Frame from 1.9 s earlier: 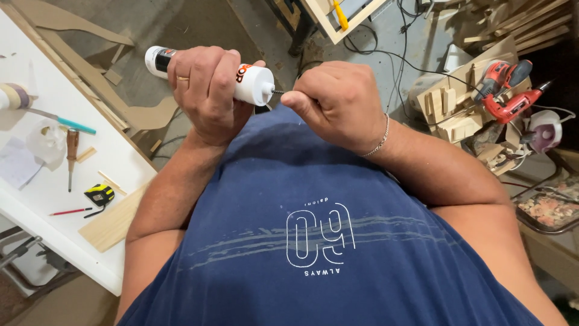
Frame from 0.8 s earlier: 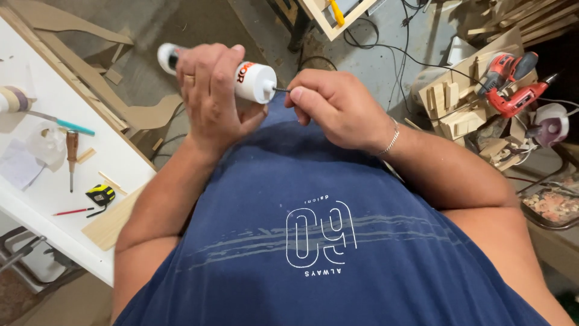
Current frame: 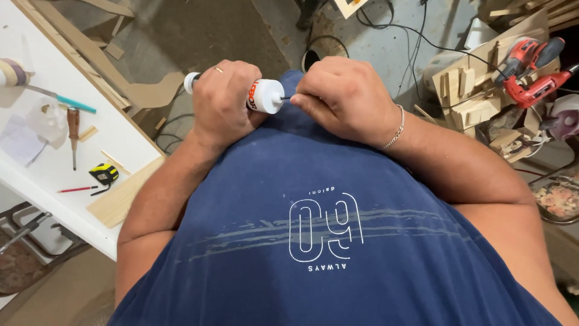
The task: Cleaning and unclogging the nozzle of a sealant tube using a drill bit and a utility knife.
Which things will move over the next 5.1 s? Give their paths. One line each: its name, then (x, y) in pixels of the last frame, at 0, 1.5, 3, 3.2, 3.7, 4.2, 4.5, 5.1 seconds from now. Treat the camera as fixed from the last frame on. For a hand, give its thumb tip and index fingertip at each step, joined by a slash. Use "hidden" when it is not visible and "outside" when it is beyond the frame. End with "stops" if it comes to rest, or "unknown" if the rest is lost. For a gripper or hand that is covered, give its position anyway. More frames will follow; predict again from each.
white sealant tube: (235, 91) (233, 94) (238, 102) (237, 97) (222, 84) (233, 89) (234, 92) (234, 95)
thin black drill bit: (291, 98) (291, 98) (297, 99) (296, 98) (295, 101) (300, 105) (301, 107) (296, 102)
left hand: (275, 94)/(256, 80) (261, 87)/(254, 83) (271, 93)/(257, 87) (273, 113)/(260, 69) (257, 80)/(256, 85) (267, 85)/(265, 82) (268, 87)/(265, 89) (270, 89)/(262, 88)
right hand: (293, 96)/(309, 97) (297, 92)/(298, 119) (304, 91)/(303, 119) (303, 93)/(301, 115) (298, 111)/(317, 113) (303, 104)/(313, 128) (305, 106)/(316, 129) (300, 97)/(314, 112)

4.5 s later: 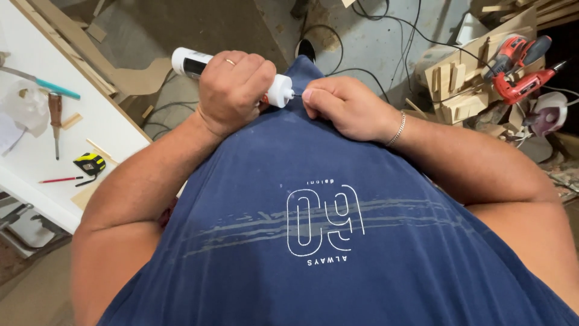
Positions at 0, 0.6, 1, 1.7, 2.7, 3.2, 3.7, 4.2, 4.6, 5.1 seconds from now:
white sealant tube: (233, 76) (232, 79) (228, 80) (226, 78) (229, 73) (228, 75) (225, 73) (218, 73) stops
thin black drill bit: (301, 95) (297, 89) (296, 90) (296, 93) (292, 87) (297, 75) (289, 82) (287, 83) (293, 88) (287, 88)
left hand: (268, 72)/(265, 75) (271, 75)/(262, 74) (264, 74)/(258, 75) (256, 70)/(257, 68) (281, 83)/(253, 65) (278, 83)/(251, 64) (279, 74)/(249, 62) (261, 77)/(249, 60) stops
right hand: (306, 94)/(316, 118) (301, 85)/(315, 101) (303, 93)/(305, 87) (300, 100)/(300, 100) (299, 90)/(296, 83) (305, 74)/(300, 86) (297, 85)/(295, 79) (298, 77)/(295, 77) (304, 82)/(306, 85) (301, 79)/(297, 85)

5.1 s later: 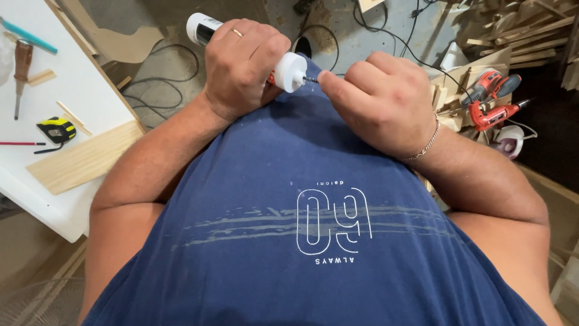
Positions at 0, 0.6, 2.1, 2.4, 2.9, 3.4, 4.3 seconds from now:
thin black drill bit: (316, 81) (319, 86) (326, 87) stops
left hand: (298, 64)/(283, 47) (300, 69)/(287, 49) (296, 59)/(286, 45) (289, 55)/(284, 43) (289, 54)/(286, 44) (291, 54)/(286, 44) (302, 73)/(291, 48)
right hand: (333, 74)/(327, 79) (325, 83)/(339, 89) (321, 91)/(359, 97) (322, 93)/(340, 87) (325, 96)/(341, 86) (323, 100)/(347, 90) (323, 92)/(341, 86)

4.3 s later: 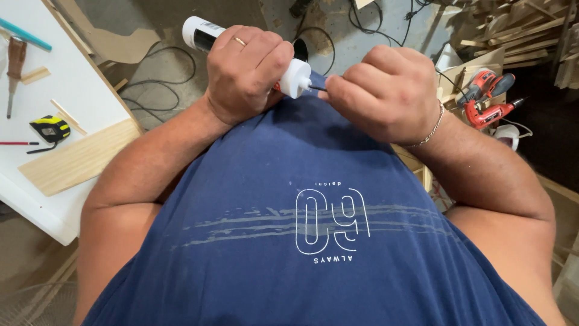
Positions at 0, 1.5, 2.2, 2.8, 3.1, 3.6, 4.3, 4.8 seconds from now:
white sealant tube: (247, 57) (253, 58) (248, 61) (258, 63) (259, 65) (251, 61) (257, 65) (254, 65)
left hand: (298, 73)/(287, 48) (302, 70)/(295, 52) (289, 60)/(286, 53) (302, 72)/(288, 56) (304, 72)/(290, 57) (307, 69)/(283, 50) (298, 70)/(292, 59) (285, 59)/(294, 59)
right hand: (319, 92)/(337, 86) (328, 86)/(349, 87) (315, 89)/(344, 100) (319, 88)/(331, 75) (319, 87)/(344, 91) (322, 86)/(330, 103) (324, 97)/(343, 105) (333, 100)/(353, 119)

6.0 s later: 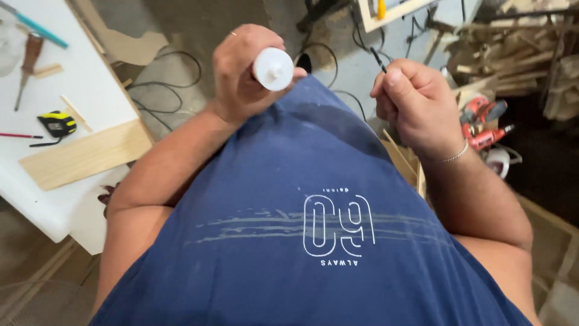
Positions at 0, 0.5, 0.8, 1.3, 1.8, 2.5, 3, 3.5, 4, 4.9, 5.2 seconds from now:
white sealant tube: (260, 63) (282, 71) (297, 65) (160, 120) (67, 136) (40, 127) (82, 77) (201, 60) (247, 71) (253, 73) (254, 74)
thin black drill bit: (380, 62) (359, 15) outside (125, 56) (21, 102) outside (24, 19) outside outside outside outside
teal-handled knife: (27, 22) (27, 22) (27, 22) (27, 22) (27, 22) (70, 11) outside (276, 27) (321, 44) stops
left hand: (306, 76)/(280, 52) (329, 74)/(306, 44) (341, 61)/(311, 28) (188, 106)/(156, 89) (78, 119)/(54, 111) (49, 107)/(30, 113) (110, 60)/(67, 52) (262, 46)/(233, 22) (298, 45)/(279, 38) (313, 48)/(285, 43) (314, 48)/(286, 44)
right hand: (390, 71)/(378, 96) (357, 34)/(350, 36) (307, 9)/(288, 11) (154, 61)/(141, 66) (76, 68)/(63, 64) (108, 24)/outside (171, 16)/(160, 10) (288, 67)/(283, 34) (312, 92)/(310, 45) (318, 97)/(317, 47) (314, 95)/(319, 45)

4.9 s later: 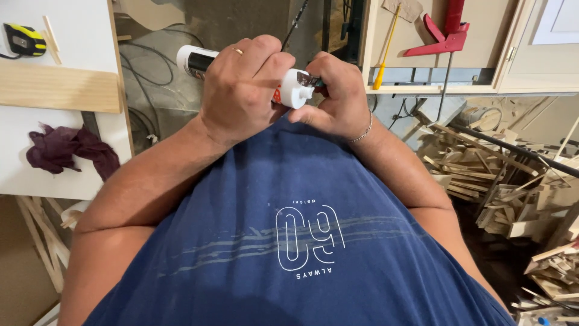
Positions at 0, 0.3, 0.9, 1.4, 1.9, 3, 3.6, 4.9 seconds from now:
white sealant tube: (244, 76) (245, 77) (248, 68) (267, 69) (271, 74) (269, 86) (267, 84) (239, 86)
thin black drill bit: (294, 25) (294, 26) (281, 14) (299, 11) (303, 22) (288, 26) (283, 24) (242, 31)
teal-handled knife: (315, 81) (316, 81) (307, 68) (312, 57) (308, 63) (343, 56) (361, 40) hidden
left hand: (304, 78)/(283, 64) (305, 80)/(284, 65) (290, 68)/(279, 51) (309, 86)/(280, 62) (310, 99)/(296, 60) (304, 86)/(288, 66) (300, 82)/(284, 63) (271, 78)/(250, 63)
right hand: (294, 122)/(310, 82) (291, 119)/(313, 81) (288, 80)/(304, 75) (285, 100)/(313, 67) (289, 105)/(318, 73) (355, 54)/(345, 72) (343, 43)/(351, 65) unknown

